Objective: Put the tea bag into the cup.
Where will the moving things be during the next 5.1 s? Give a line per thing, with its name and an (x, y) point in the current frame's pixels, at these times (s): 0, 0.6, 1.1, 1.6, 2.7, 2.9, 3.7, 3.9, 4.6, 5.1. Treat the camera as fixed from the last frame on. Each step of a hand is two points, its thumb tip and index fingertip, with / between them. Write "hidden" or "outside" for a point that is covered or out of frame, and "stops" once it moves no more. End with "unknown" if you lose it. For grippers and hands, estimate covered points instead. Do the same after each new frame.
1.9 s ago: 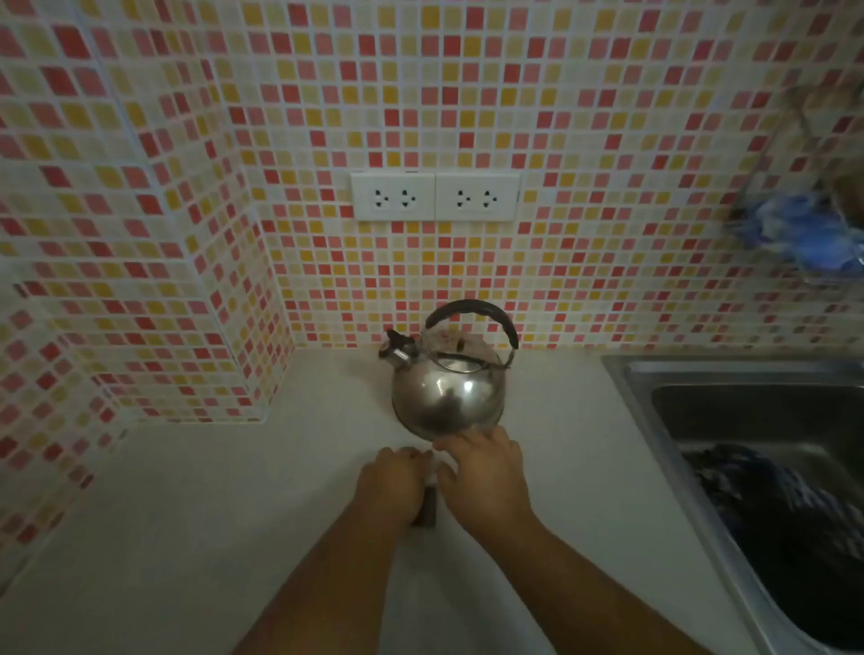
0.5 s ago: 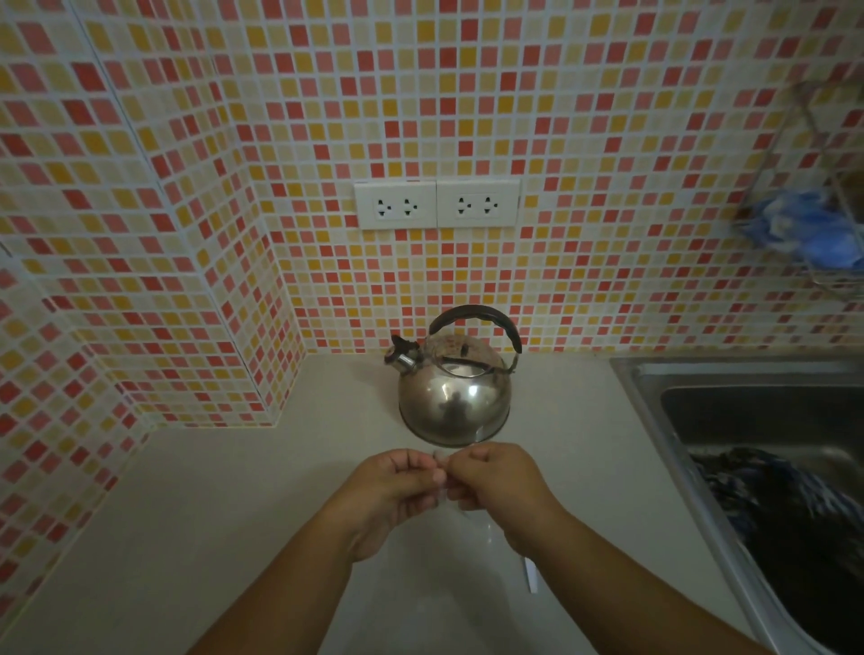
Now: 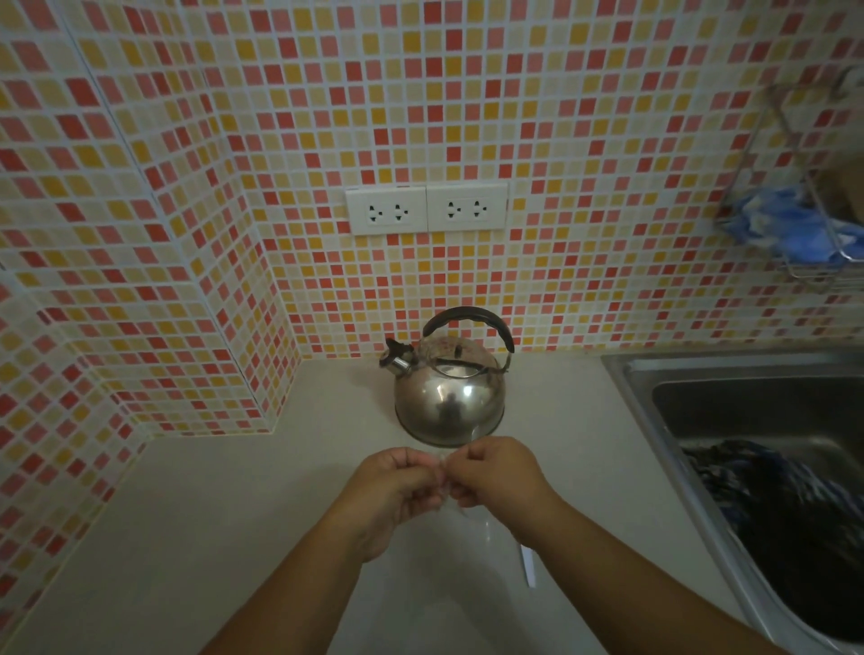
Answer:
small clear plastic tea packet: (444, 477) (466, 467) (452, 456) (476, 453) (482, 464) (482, 464) (472, 447) (474, 453) (453, 540) (456, 567)
left hand: (440, 477)/(439, 471) (461, 485)/(455, 446) (456, 469)/(466, 434) (459, 444)/(480, 428) (463, 445)/(480, 439) (454, 444)/(476, 438) (475, 435)/(487, 422) (468, 429)/(468, 425) (444, 512)/(451, 517) (438, 537)/(435, 539)
right hand: (445, 468)/(444, 480) (475, 460)/(475, 469) (498, 438)/(494, 439) (495, 469)/(495, 442) (498, 468)/(485, 472) (496, 468)/(483, 467) (487, 434)/(485, 426) (485, 439)/(485, 434) (466, 522)/(480, 528) (463, 538)/(487, 538)

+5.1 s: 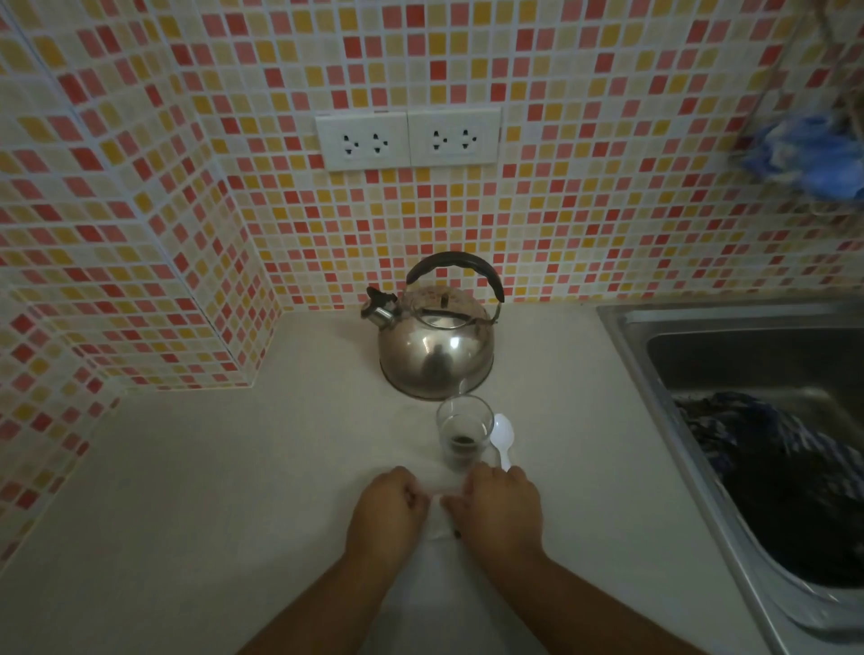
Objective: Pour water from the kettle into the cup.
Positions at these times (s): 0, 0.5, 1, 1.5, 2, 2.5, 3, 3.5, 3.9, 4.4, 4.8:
steel kettle with black handle: (436, 344) (436, 344) (435, 338) (511, 301) (598, 377) (604, 407) (609, 402) (613, 402) (617, 403) (622, 397) (627, 396)
left hand: (420, 489)/(417, 491) (352, 299)/(328, 274) (383, 310)/(378, 295) (428, 279)/(421, 256) (467, 356)/(466, 332) (466, 392)/(467, 368) (466, 396)/(472, 374) (470, 393)/(473, 370) (472, 395)/(475, 372) (476, 392)/(476, 366) (478, 389)/(478, 364)
right hand: (446, 490)/(471, 490) (505, 286)/(511, 267) (439, 276)/(426, 258) (493, 207)/(457, 196) (535, 261)/(486, 258) (525, 306)/(476, 298) (519, 303)/(470, 304) (521, 296)/(471, 296) (519, 299)/(471, 298) (521, 295)/(475, 295) (523, 285)/(477, 291)

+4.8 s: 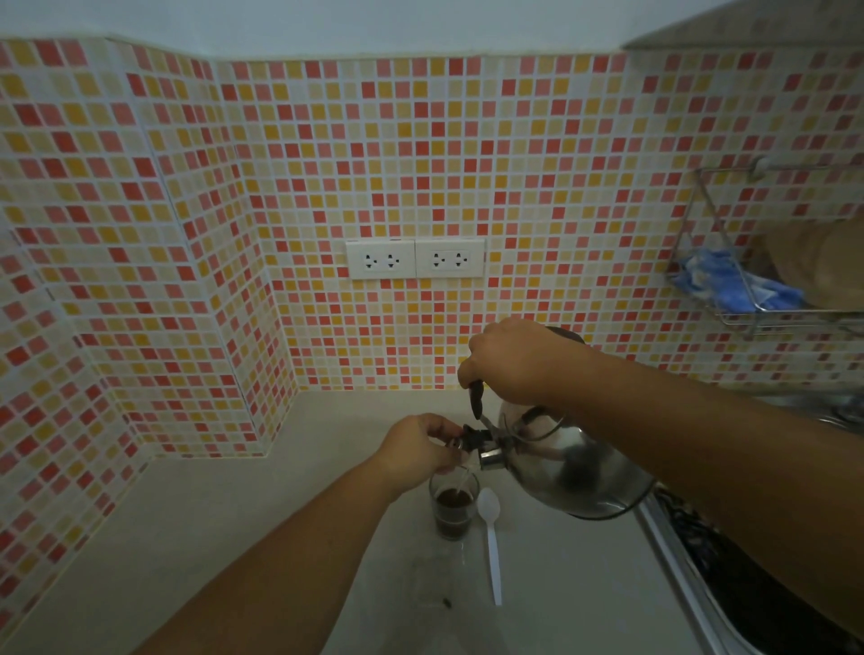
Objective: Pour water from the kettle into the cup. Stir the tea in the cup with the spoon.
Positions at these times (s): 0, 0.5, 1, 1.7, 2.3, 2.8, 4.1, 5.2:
steel kettle with black handle: (575, 458) (574, 458) (567, 450) (489, 385) (431, 407) (425, 415) stops
white plastic spoon: (493, 543) (493, 543) (493, 543) (493, 543) (493, 543) (493, 543) (496, 553) (459, 470)
left hand: (463, 455)/(464, 434) (461, 454)/(462, 434) (457, 442)/(457, 423) (429, 349)/(428, 332) (385, 368)/(375, 359) (378, 379)/(367, 375) (459, 505)/(438, 447) (467, 519)/(447, 463)
right hand: (496, 371)/(462, 374) (493, 369)/(459, 373) (496, 367)/(464, 361) (489, 303)/(474, 286) (435, 341)/(424, 327) (427, 353)/(417, 339) (489, 528)/(500, 536) (455, 457)/(454, 459)

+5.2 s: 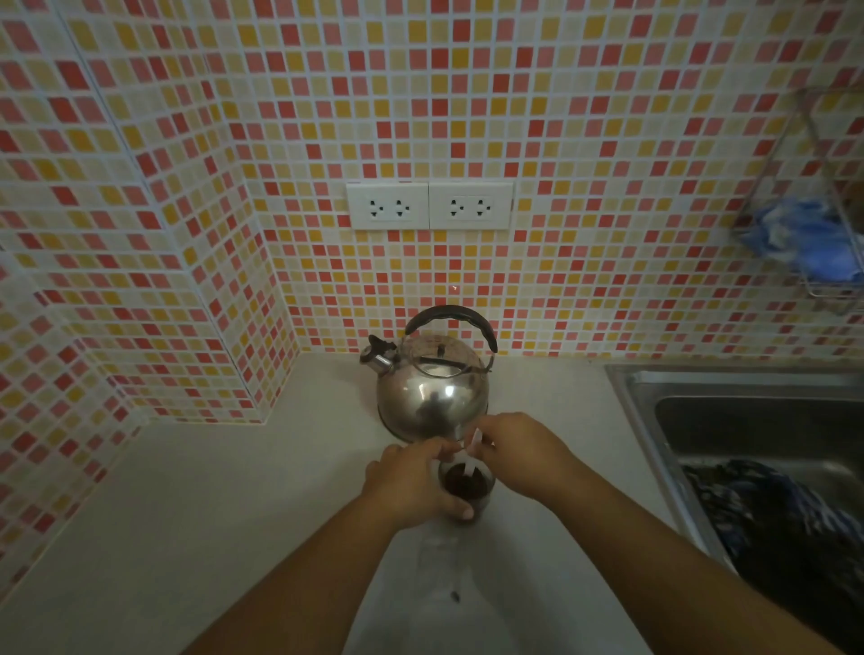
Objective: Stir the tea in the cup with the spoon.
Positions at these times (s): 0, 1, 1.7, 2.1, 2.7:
right hand: (469, 443)/(468, 445) (472, 439)/(469, 445) (484, 434)/(481, 439) (485, 436)/(483, 441) (492, 442)/(493, 440)

